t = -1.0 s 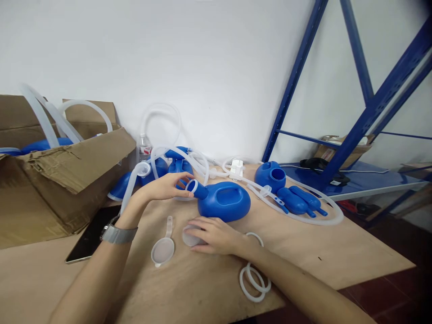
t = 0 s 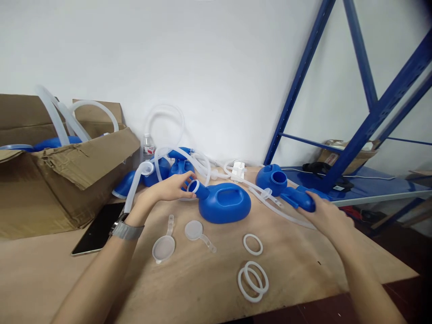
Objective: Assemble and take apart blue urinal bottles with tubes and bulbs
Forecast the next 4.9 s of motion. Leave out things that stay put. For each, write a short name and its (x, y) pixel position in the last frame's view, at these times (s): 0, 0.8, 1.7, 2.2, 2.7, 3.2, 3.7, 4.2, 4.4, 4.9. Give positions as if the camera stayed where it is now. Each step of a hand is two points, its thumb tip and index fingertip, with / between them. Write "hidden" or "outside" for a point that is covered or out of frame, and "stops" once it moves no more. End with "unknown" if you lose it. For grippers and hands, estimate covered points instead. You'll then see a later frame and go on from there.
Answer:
small blue bulb with handle and spout: (299, 199) (222, 200) (241, 190) (247, 192) (222, 209) (220, 213) (224, 221) (252, 214) (245, 213) (237, 207)
clear round lid with tab: (194, 230) (196, 228) (178, 221) (178, 221) (178, 221) (178, 221) (178, 221) (178, 221) (178, 221) (182, 221)
clear round lid with tab: (164, 248) (165, 251) (175, 240) stops
white plastic ring: (256, 277) (256, 277) (256, 277) (220, 237) (188, 200) (192, 213) (194, 224) (216, 224) (212, 222) (207, 203)
white plastic ring: (250, 284) (250, 284) (250, 284) (226, 240) (222, 245) stops
left hand: (197, 195)/(197, 182) (194, 236)/(198, 228) unknown
right hand: (296, 202)/(307, 190) (230, 193)/(213, 197) (251, 186)/(230, 197) (252, 187)/(233, 194) (228, 205)/(220, 202) (222, 214)/(214, 203) (217, 244)/(210, 209) (231, 233)/(224, 213) (228, 224)/(219, 205) (230, 212)/(221, 197)

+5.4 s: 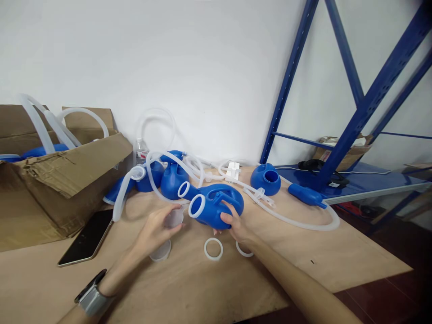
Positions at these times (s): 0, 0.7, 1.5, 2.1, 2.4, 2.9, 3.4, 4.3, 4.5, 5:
small blue bulb with handle and spout: (213, 211) (201, 232) (197, 247) (197, 243) (197, 237) (196, 229) (196, 232) (193, 233) stops
clear round lid with tab: (173, 218) (172, 232) (173, 254) (175, 244) (176, 243) (177, 239) (180, 240) (178, 237) stops
white plastic ring: (197, 206) (180, 229) (176, 254) (177, 244) hidden hidden hidden hidden hidden hidden
left hand: (180, 218)/(179, 206) (180, 231)/(188, 207) (177, 244)/(195, 223) (174, 225)/(194, 211) (187, 222)/(195, 223) (186, 220)/(190, 223) (188, 223)/(187, 232) (193, 224)/(185, 235) (193, 223)/(189, 233) (194, 224)/(192, 233)
right hand: (218, 212)/(214, 199) (201, 239)/(198, 216) (199, 258)/(189, 230) (195, 253)/(192, 231) (197, 248)/(196, 222) (199, 234)/(210, 201) (201, 235)/(199, 220) (197, 240)/(197, 212) (197, 232)/(198, 214) (196, 228)/(198, 221)

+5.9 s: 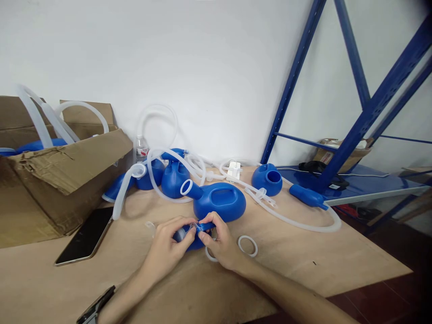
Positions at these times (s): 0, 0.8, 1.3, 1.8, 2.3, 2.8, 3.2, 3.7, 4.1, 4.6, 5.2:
small blue bulb with handle and spout: (196, 237) (197, 236) (185, 212) (187, 219) (192, 214) (186, 237) (191, 231) (164, 206) (158, 206) (160, 212) (161, 211)
clear round lid with tab: (180, 236) (184, 241) (162, 210) (164, 220) (171, 214) (166, 237) (169, 232) (141, 209) (136, 208) (141, 213) hidden
white plastic ring: hidden hidden hidden (167, 220) (174, 214) (168, 236) (170, 232) hidden hidden hidden hidden
left hand: (195, 227)/(197, 225) (201, 246)/(202, 214) (171, 199)/(175, 201) (155, 203)/(171, 193) (160, 198)/(178, 193) (167, 196)/(185, 212) (177, 203)/(186, 208) (155, 193)/(159, 195) (148, 191)/(151, 194) (154, 196)/(155, 201) (153, 197)/(153, 202)
right hand: (200, 231)/(200, 226) (205, 218)/(203, 220) (191, 223)/(203, 188) (195, 231)/(207, 193) (200, 224)/(208, 192) (192, 250)/(202, 213) (194, 250)/(201, 206) (198, 245)/(201, 198) (204, 267)/(194, 243) (201, 255)/(194, 241) (225, 195)/(222, 193)

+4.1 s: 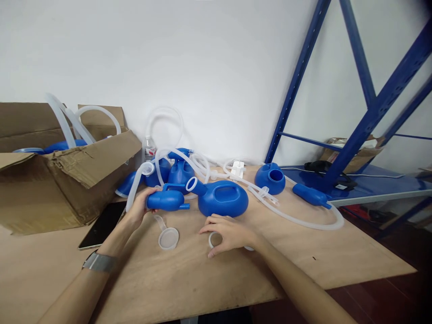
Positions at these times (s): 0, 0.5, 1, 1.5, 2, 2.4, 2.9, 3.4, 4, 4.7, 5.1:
long translucent tube with cap: (302, 223) (302, 223) (302, 223) (302, 223) (302, 223) (302, 226) (289, 180) (203, 155) (208, 157) (200, 159) (200, 161)
left hand: (157, 187)/(160, 190) (162, 191)/(163, 197) (161, 193)/(161, 198) (162, 192)/(162, 198) (163, 194)/(161, 200) (162, 194)/(160, 201) (162, 194)/(162, 198) (187, 203)/(198, 200) (193, 177)/(194, 160) (193, 178)/(196, 170) (201, 190)/(195, 173)
right hand: (208, 257)/(198, 235) (205, 246)/(199, 234) (227, 192)/(225, 190) (237, 188)/(237, 179) (252, 192)/(247, 185) (255, 189)/(251, 185) (271, 168)/(270, 162) (198, 187)/(188, 177) (205, 170)/(200, 157) (209, 191)/(207, 183) (207, 191)/(206, 183)

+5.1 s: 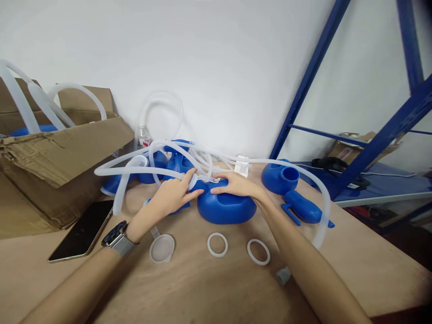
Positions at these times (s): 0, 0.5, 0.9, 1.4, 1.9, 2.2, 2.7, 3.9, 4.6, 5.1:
long translucent tube with cap: (203, 155) (203, 154) (207, 151) (205, 149) (201, 152) (205, 148) (204, 147) (207, 145) (208, 147) (209, 148)
left hand: (201, 190)/(195, 169) (203, 188)/(201, 166) (203, 195)/(203, 166) (190, 171)/(197, 175) (197, 173)/(199, 179) (196, 171)/(198, 179) (194, 174)/(195, 174) (206, 184)/(205, 191) (200, 184)/(202, 184) (203, 183)/(201, 184)
right hand: (210, 191)/(208, 181) (210, 193)/(207, 187) (212, 193)/(210, 184) (213, 198)/(208, 186) (208, 204)/(206, 185) stops

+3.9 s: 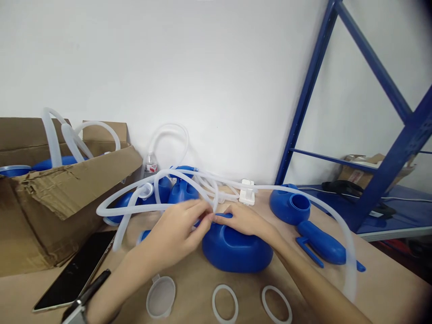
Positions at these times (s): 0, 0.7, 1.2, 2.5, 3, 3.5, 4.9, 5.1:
large blue urinal bottle: (237, 246) (237, 247) (237, 247) (259, 233) (271, 237) (274, 239) (278, 232) (278, 232)
small blue bulb with handle and spout: (150, 238) (150, 238) (150, 238) (150, 238) (150, 238) (150, 238) (150, 238) (168, 241)
long translucent tube with cap: (211, 177) (212, 177) (212, 178) (209, 177) (204, 180) (199, 183) (204, 177) (206, 174)
left hand: (210, 218)/(209, 225) (204, 214)/(206, 215) (207, 213)/(205, 214) (176, 229)/(176, 231) unknown

